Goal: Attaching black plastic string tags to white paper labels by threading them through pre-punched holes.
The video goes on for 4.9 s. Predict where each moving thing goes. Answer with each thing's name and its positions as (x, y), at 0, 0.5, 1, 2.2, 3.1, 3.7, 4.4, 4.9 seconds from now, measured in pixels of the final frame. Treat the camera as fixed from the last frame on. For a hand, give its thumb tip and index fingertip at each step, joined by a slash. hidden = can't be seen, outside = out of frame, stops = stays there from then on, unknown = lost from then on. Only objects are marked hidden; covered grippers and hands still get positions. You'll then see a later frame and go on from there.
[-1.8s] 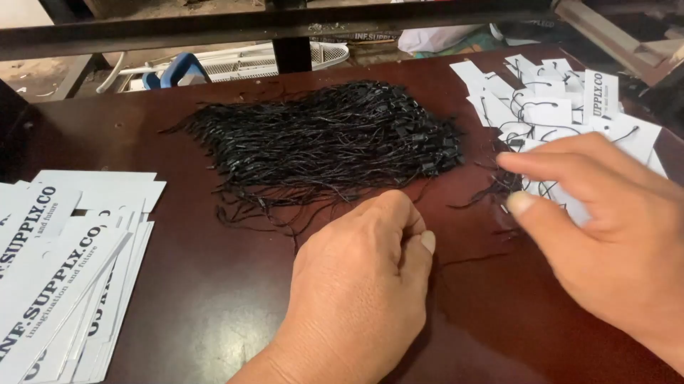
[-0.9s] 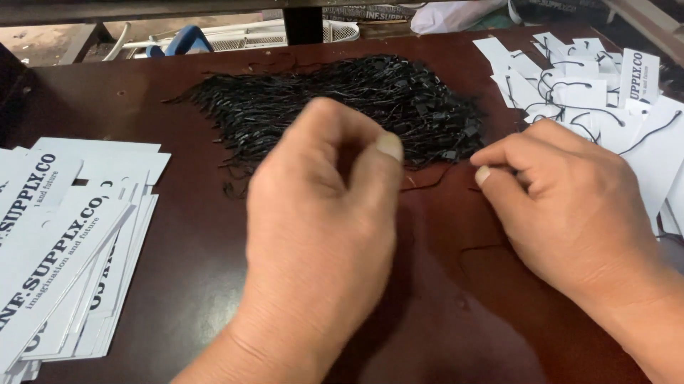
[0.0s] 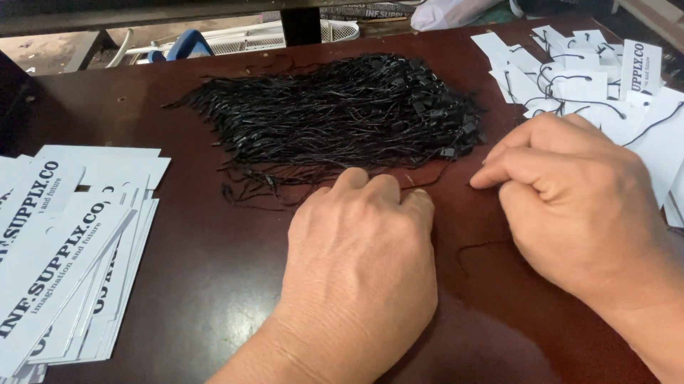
left hand: (399, 241)/(400, 247) (382, 205)/(376, 224) (385, 204)/(373, 232) (385, 210)/(374, 227) (401, 212)/(385, 237) stops
right hand: (524, 174)/(479, 186) (461, 184)/(446, 142) (473, 179)/(460, 174) (470, 180)/(459, 167) (473, 177)/(477, 181) (485, 166)/(472, 157) (474, 156)/(465, 157) (486, 158)/(467, 147)

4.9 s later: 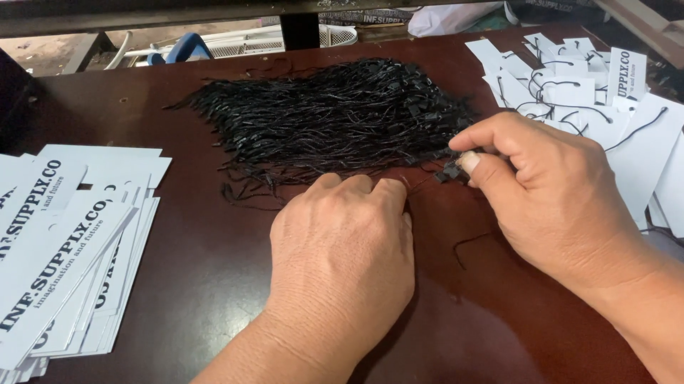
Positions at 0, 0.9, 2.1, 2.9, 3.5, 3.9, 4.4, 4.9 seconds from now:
black plastic string tag: hidden hidden hidden (431, 159) (448, 172) (439, 163) (517, 131) (556, 120)
left hand: (393, 213)/(380, 235) (397, 211)/(380, 233) (393, 214)/(380, 234) (395, 213)/(378, 232) (421, 196)/(425, 107) (405, 174)/(398, 176) (352, 150)/(355, 147) (341, 151)/(349, 151)
right hand: (477, 160)/(460, 149) (490, 146)/(461, 137) (465, 156)/(467, 147) (476, 153)/(465, 143) (467, 161)/(473, 164) (480, 159)/(483, 154) (555, 113)/(564, 106) (599, 107)/(616, 92)

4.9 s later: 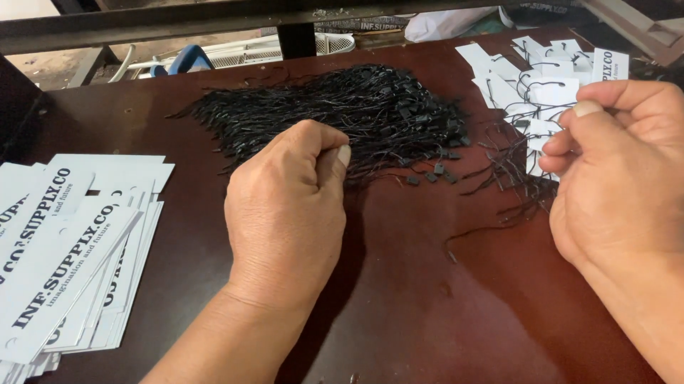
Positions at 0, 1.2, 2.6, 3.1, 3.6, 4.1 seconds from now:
white printed paper label: (65, 271) (65, 271) (64, 266) (12, 286) (30, 280) (24, 275)
black plastic string tag: (540, 119) (431, 252) (428, 262) stops
left hand: (333, 153)/(341, 154) (437, 184)/(432, 177) (121, 232)/(54, 233) (105, 239)/(59, 272) (50, 202)/(41, 231) (23, 194)/(17, 225)
right hand: (579, 106)/(595, 92) (425, 213)/(423, 209) (435, 200)/(436, 209) (431, 203)/(432, 214) stops

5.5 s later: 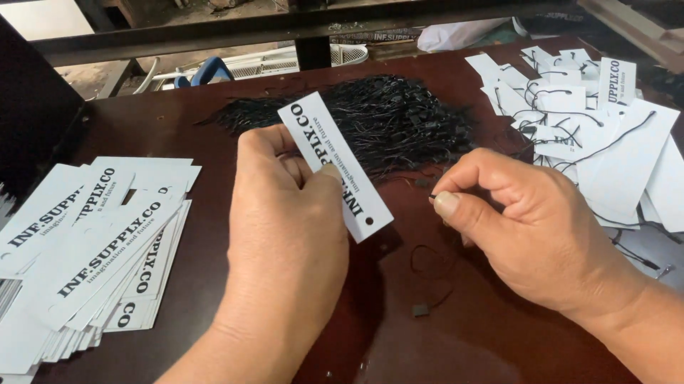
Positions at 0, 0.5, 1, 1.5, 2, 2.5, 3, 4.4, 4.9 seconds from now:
white printed paper label: (336, 166) (377, 123) (432, 125) (495, 128) (517, 135) (520, 135) (513, 127) (573, 88) (630, 73)
black plastic string tag: (430, 261) (443, 260) (451, 261) (449, 261) (441, 266) (444, 268) (451, 249) (450, 179) (501, 173)
left hand: (324, 170)/(310, 125) (402, 163)/(406, 165) (437, 187)/(447, 184) (427, 190)/(452, 182) (429, 192)/(431, 210) (428, 195)/(421, 210) (441, 200)/(423, 204) (407, 176)/(402, 193) (455, 217)/(451, 244)
right hand: (438, 201)/(443, 213) (439, 193)/(443, 204) (455, 192)/(447, 198) (444, 194)/(433, 201) (442, 196)/(435, 213) (450, 203)/(426, 217) (460, 189)/(452, 228) (510, 137)/(504, 175) (563, 131)/(560, 164)

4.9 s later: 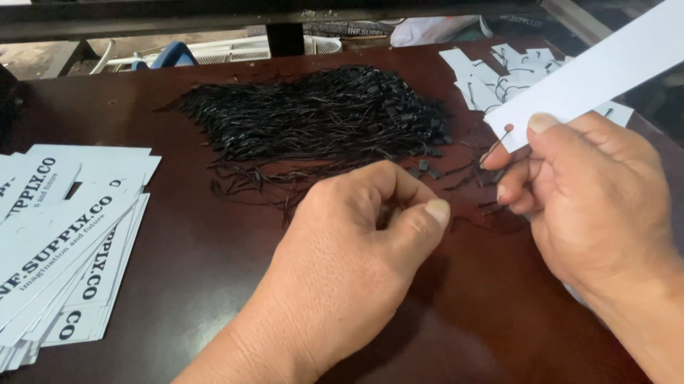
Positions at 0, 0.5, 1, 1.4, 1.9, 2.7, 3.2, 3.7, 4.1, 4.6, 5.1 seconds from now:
white printed paper label: (596, 68) (673, 66) outside (627, 149) (618, 147) hidden hidden (618, 136) stops
black plastic string tag: (478, 165) (530, 172) (582, 160) (588, 169) (585, 186) hidden hidden hidden (588, 189) stops
left hand: (434, 209)/(430, 236) (460, 231)/(446, 252) (462, 239)/(453, 235) (442, 210)/(440, 207) (393, 171)/(400, 196) unknown
right hand: (535, 125)/(532, 157) (615, 112)/(584, 134) (666, 136)/(665, 134) (664, 162)/(653, 129) (637, 162)/(635, 149) unknown

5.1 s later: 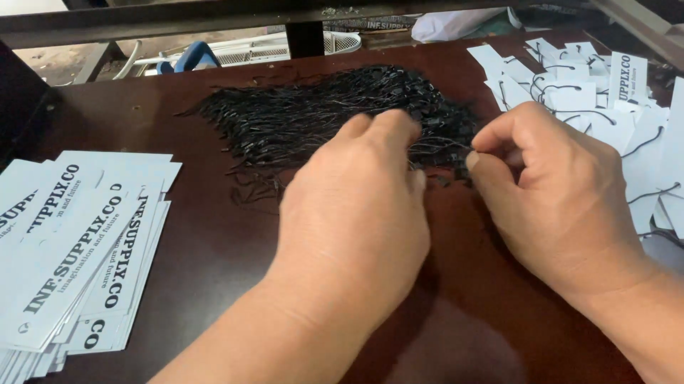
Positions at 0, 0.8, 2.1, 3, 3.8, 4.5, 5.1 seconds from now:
white printed paper label: (73, 261) (73, 261) (73, 261) outside (349, 219) (321, 226) (428, 243)
black plastic string tag: (440, 144) (513, 168) (379, 232) (379, 236) (435, 210) (442, 240) (507, 233)
left hand: (402, 175)/(407, 152) (323, 145)/(334, 147) (106, 233)/(44, 229) (6, 202)/outside (347, 206)/(342, 218) (347, 222)/(344, 238) (425, 249)/(452, 220)
right hand: (487, 161)/(487, 154) (572, 171)/(558, 163) (385, 225)/(385, 247) (383, 230)/(388, 250) (436, 189)/(431, 201) (430, 173)/(432, 191) (510, 159)/(516, 170)

